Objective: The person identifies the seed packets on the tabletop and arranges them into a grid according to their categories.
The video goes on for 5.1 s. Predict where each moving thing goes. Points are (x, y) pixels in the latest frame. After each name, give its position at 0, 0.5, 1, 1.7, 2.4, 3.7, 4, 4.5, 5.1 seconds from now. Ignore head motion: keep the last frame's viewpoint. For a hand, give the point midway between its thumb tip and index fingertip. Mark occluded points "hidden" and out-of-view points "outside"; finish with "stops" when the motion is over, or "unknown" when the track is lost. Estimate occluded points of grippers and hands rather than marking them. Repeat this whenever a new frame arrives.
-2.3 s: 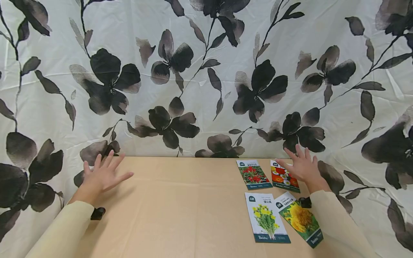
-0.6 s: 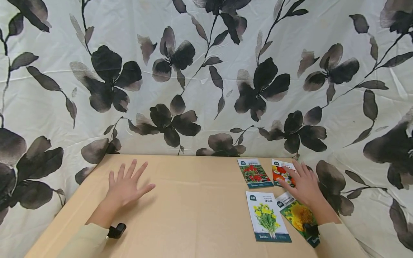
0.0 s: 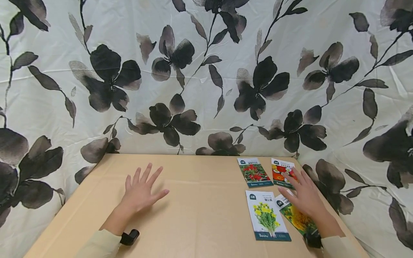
left hand: (163, 180) (179, 186) (196, 193) (223, 205) (244, 215) (272, 219) (275, 219) (278, 220) (279, 221)
right hand: (282, 183) (285, 188) (286, 194) (287, 207) (288, 210) (285, 213) stops

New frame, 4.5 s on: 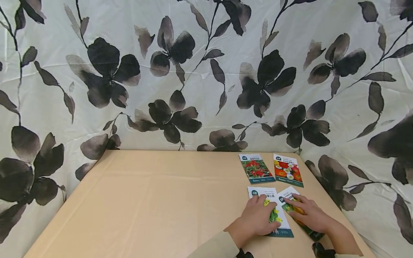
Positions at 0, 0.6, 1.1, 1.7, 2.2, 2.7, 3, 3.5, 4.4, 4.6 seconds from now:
white seed packet with yellow dandelions: (270, 212) (270, 212) (269, 213) (267, 213) (266, 213) (265, 213) (263, 213) (256, 214) (236, 213) (232, 213)
left hand: (281, 217) (282, 218) (281, 220) (279, 221) (278, 222) (279, 223) (277, 223) (270, 225) (248, 223) (244, 222)

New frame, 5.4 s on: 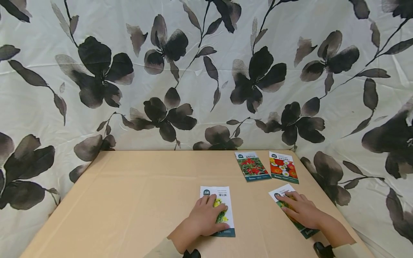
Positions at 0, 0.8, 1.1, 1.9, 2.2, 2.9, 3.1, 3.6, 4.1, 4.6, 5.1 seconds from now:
white seed packet with yellow dandelions: (216, 211) (212, 210) (210, 210) (205, 211) (203, 211) (197, 211) (195, 211) (190, 211) (186, 212) (182, 212) (178, 212)
left hand: (229, 220) (224, 219) (223, 219) (218, 218) (217, 218) (210, 218) (208, 217) (203, 218) (199, 219) (194, 218) (191, 219)

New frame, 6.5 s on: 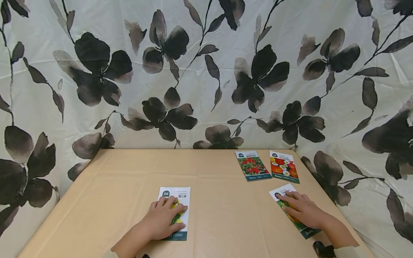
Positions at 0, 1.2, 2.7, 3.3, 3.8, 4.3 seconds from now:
right hand: (280, 206) (278, 206) (275, 208) stops

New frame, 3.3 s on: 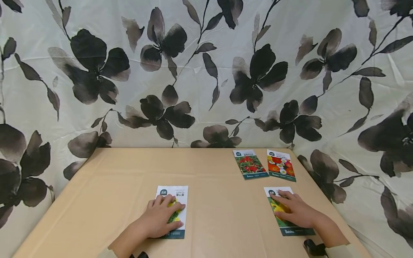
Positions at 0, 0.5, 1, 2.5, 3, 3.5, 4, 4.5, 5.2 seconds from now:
green seed packet with large yellow flower: (288, 211) (286, 210) (286, 210) (277, 210) (273, 209) (272, 210) (269, 210) (269, 210) (264, 210)
right hand: (272, 208) (269, 206) (270, 207) (260, 207) (256, 207) (255, 207) (253, 207) (252, 208) (248, 210)

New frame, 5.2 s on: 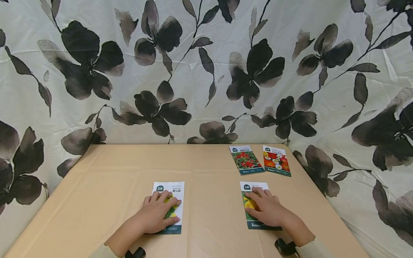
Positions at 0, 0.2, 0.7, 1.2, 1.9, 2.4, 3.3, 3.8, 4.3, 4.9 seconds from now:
green seed packet with large yellow flower: (259, 205) (257, 205) (254, 205) (249, 206) (242, 206) (242, 206) (233, 206) (230, 206) (227, 206) (223, 207)
right hand: (244, 205) (242, 205) (237, 205) (232, 206) (225, 206) (225, 206) (216, 206) (214, 206) (211, 206) (206, 207)

